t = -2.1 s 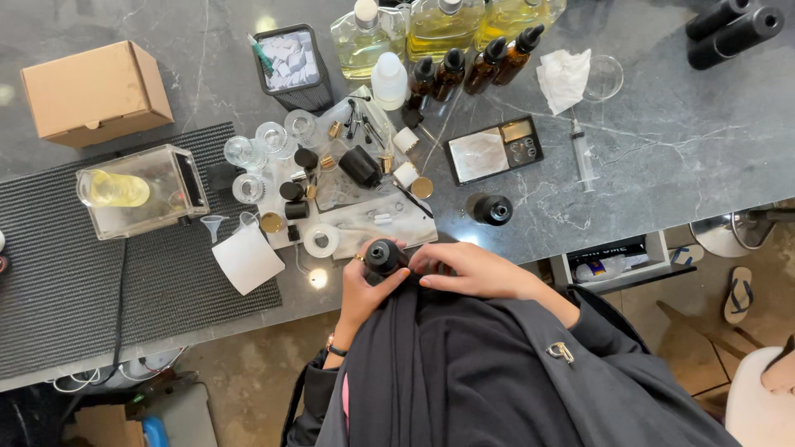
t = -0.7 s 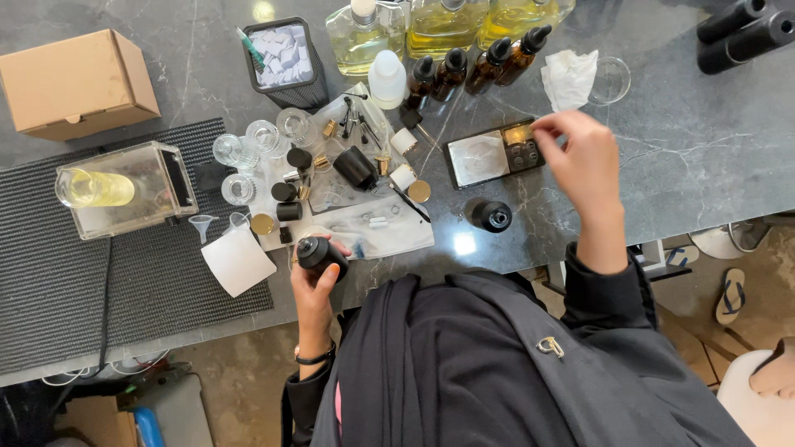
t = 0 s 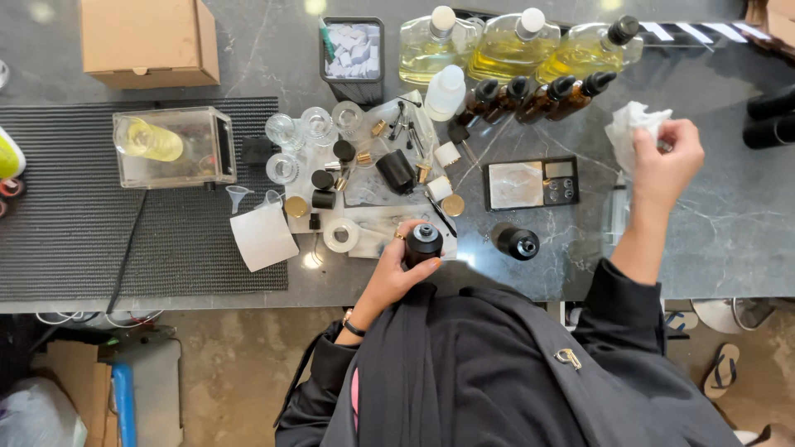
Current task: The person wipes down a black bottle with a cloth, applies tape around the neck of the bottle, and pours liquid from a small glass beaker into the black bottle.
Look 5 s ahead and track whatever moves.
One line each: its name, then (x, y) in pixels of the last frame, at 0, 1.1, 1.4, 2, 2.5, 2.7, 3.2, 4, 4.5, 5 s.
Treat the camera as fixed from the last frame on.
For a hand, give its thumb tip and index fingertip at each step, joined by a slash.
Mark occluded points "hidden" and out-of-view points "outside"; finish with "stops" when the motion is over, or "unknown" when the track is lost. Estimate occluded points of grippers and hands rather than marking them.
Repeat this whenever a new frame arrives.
black bottle: (422, 243) (424, 223) (433, 228) (451, 268) (460, 263) (442, 245) (414, 218) (372, 191) stops
black bottle: (518, 243) (518, 243) (518, 243) (518, 243) (518, 243) (518, 243) (518, 243) (525, 244) (485, 229) (478, 214)
crumpled white tissue: (634, 130) (437, 210) (447, 207) (457, 248) (467, 256) (471, 259) (462, 231) (547, 229) (496, 205) (520, 223)
left hand: (437, 261)/(430, 229) (418, 226)/(430, 192) (434, 242)/(429, 203) (460, 290)/(457, 250) (467, 291)/(468, 246) (457, 268)/(432, 220) (430, 237)/(398, 196) (403, 205)/(361, 171) (474, 251)/(458, 221) (488, 237)/(462, 203)
right hand: (642, 131)/(654, 141) (429, 251)/(440, 207) (437, 254)/(452, 207) (437, 290)/(436, 240) (451, 297)/(441, 248) (442, 266)/(443, 241) (464, 248)/(446, 225) (500, 252)/(529, 219) (482, 249)/(493, 209) (486, 224)/(510, 209)

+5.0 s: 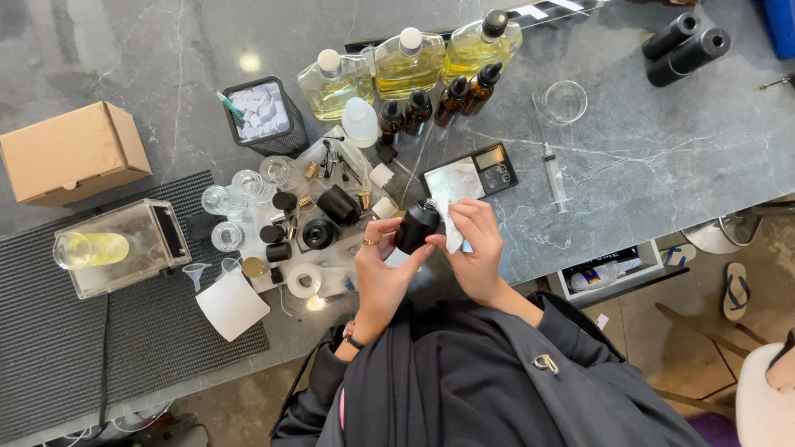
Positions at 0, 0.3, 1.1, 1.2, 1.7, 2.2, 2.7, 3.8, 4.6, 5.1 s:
black bottle: (416, 228) (418, 234) (422, 244) (424, 245) (435, 253) (421, 234) (423, 238) (399, 274) (385, 269) (379, 271)
crumpled white tissue: (451, 227) (443, 225) (416, 219) (417, 219) (428, 228) (419, 212) (434, 230) (509, 135) (514, 117) (517, 125)
left hand: (432, 247)/(400, 222) (434, 253)/(402, 227) (414, 258)/(406, 239) (412, 251)/(410, 243) (414, 259)/(431, 233) (426, 251)/(406, 244) (434, 262)/(414, 209) (413, 293)/(400, 243) (404, 289)/(383, 244) (401, 293)/(379, 248)
right hand: (424, 236)/(442, 216) (432, 233)/(435, 213) (421, 241)/(415, 232) (416, 238)/(409, 223) (428, 261)/(413, 225) (423, 227)/(413, 228) (412, 241)/(429, 216) (507, 142)/(522, 107) (534, 126)/(519, 114) (540, 155)/(525, 119)

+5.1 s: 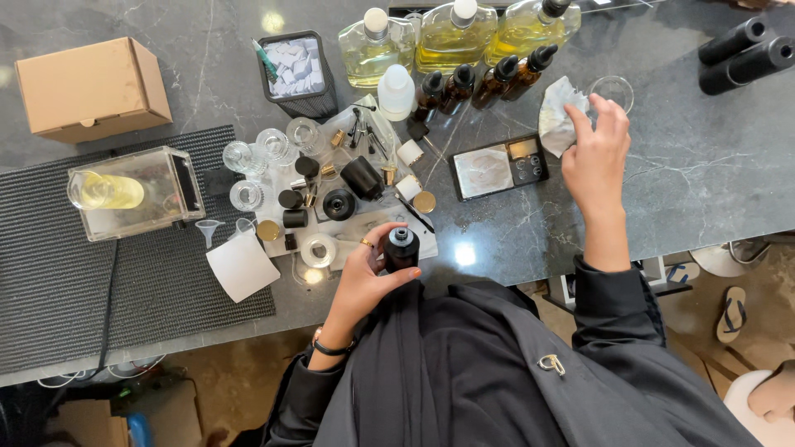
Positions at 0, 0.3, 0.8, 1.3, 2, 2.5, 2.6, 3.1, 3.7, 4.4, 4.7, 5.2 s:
black bottle: (401, 250) (385, 211) (240, 208) (211, 290) (335, 297) (306, 310) (357, 303) (440, 271) (421, 259) (409, 254) (416, 257) (400, 255)
white roll of thread seal tape: (318, 250) (318, 250) (318, 250) (318, 250) (321, 253) (322, 248) (376, 236) (462, 200) (459, 192) (442, 192) stops
left hand: (422, 275)/(403, 225) (411, 237)/(390, 183) (296, 207)/(259, 175) (237, 304)/(228, 265) (329, 317)/(334, 280) (336, 320)/(334, 280) (385, 313)/(388, 272) (465, 283)/(473, 245) (459, 284)/(449, 191) (443, 275)/(438, 199) (452, 279)/(445, 201) (430, 272)/(440, 216)
right hand: (579, 151)/(571, 110) (542, 136)/(525, 112) (412, 167)/(413, 173) (437, 173)/(433, 177) (425, 205)/(424, 210) (435, 231)/(423, 229) (434, 251)/(422, 247) (484, 215)/(466, 205) (478, 220)/(469, 205) (463, 216)/(438, 203) (459, 207)/(450, 211) (435, 218)/(440, 212)

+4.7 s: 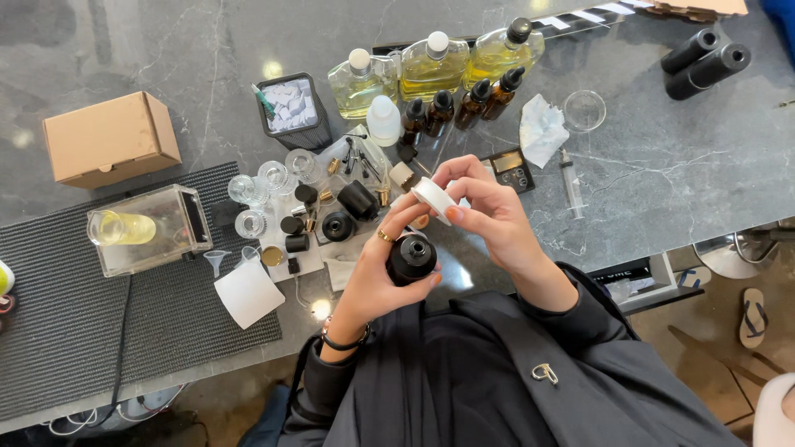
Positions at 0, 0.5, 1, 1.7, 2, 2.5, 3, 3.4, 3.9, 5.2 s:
black bottle: (411, 260) (396, 257) (386, 269) (411, 267) (384, 243) (375, 242) (415, 238) (420, 252) (412, 254) (409, 259)
white roll of thread seal tape: (436, 201) (432, 204) (431, 195) (457, 194) (479, 182) (500, 193) (482, 209) (470, 220) (473, 233) (477, 227)
left hand: (447, 279)/(434, 206) (425, 272)/(429, 218) (420, 291)/(419, 217) (439, 289)/(439, 196) (417, 292)/(430, 179) (374, 270)/(432, 194) (409, 230)/(432, 209) (421, 218)/(444, 225) (413, 235)/(436, 228) (433, 275)/(412, 227)
right hand: (446, 209)/(440, 215) (427, 222)/(431, 219) (423, 219)/(433, 211) (439, 220)/(455, 207) (473, 201)/(481, 192) (533, 202)/(489, 177) (505, 215)/(469, 198) (478, 233)/(456, 213) (474, 255)/(459, 230) (490, 253)/(467, 212)

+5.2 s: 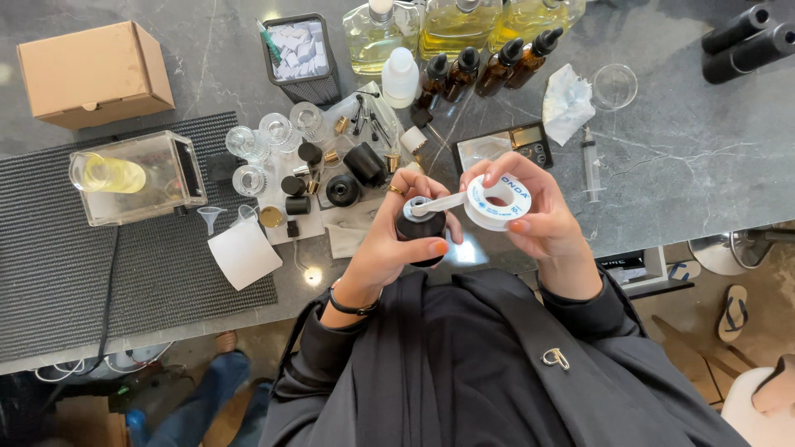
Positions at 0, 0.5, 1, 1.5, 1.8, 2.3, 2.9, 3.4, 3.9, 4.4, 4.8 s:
black bottle: (421, 230) (420, 230) (412, 226) (417, 232) (414, 222) (414, 227) (420, 222) (414, 226) (420, 227) (413, 226) (405, 217)
white roll of thread seal tape: (497, 201) (491, 203) (482, 222) (492, 201) (487, 220) (485, 227) (488, 207) (490, 217) (489, 212) (490, 214) (476, 231)
left hand: (447, 248)/(426, 196) (411, 208)/(416, 189) (419, 211)/(410, 182) (433, 256)/(401, 192) (430, 225)/(407, 187) (417, 229)/(406, 192) (415, 227)/(416, 179) (397, 221)/(412, 188) (408, 239)/(420, 187) (422, 242)/(424, 189) (410, 215)/(407, 172)
right hand: (510, 229)/(488, 184) (497, 234)/(485, 201) (486, 256)/(476, 224) (510, 229)/(494, 205) (469, 253)/(479, 224) (468, 259)/(474, 238) (475, 243)/(484, 210) (475, 245)/(484, 226) (502, 238)/(489, 207) (494, 250)/(486, 219) (476, 263)/(473, 235)

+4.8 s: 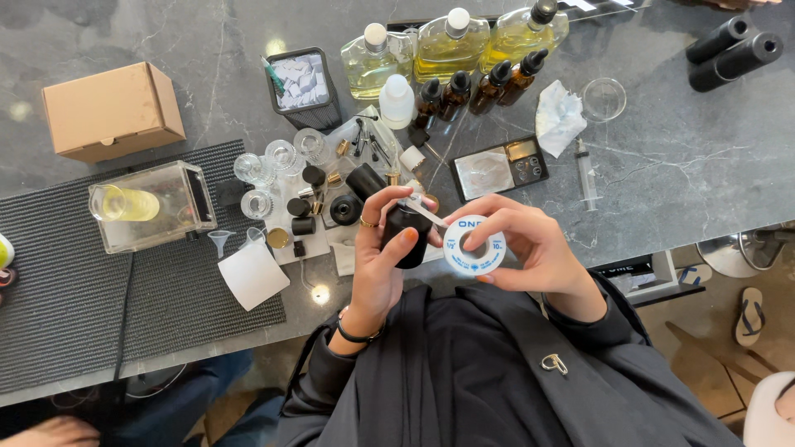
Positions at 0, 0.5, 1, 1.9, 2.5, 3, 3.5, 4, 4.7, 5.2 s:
black bottle: (406, 233) (411, 244) (426, 244) (431, 288) (393, 327) (277, 286) (340, 249) (415, 247) (429, 274) (431, 278)
white roll of thread seal tape: (475, 245) (479, 232) (478, 228) (485, 281) (534, 201) (358, 282) (347, 276) (329, 268) stops
left hand: (411, 232)/(406, 191) (426, 259)/(423, 207) (451, 252)/(440, 215) (458, 281)/(456, 278) (428, 326)/(417, 326) (302, 273)/(290, 264) (394, 271)/(328, 188) (400, 290)/(402, 161) (366, 276)/(446, 166) (364, 254)/(457, 175)
right hand: (475, 275)/(471, 249) (484, 266)/(476, 238) (462, 255)/(460, 223) (455, 306)/(458, 286) (504, 215)/(517, 196) (351, 300)/(334, 281) (349, 263)/(346, 258) (435, 242)/(433, 231) (448, 244)/(445, 248) (437, 260)/(423, 249)

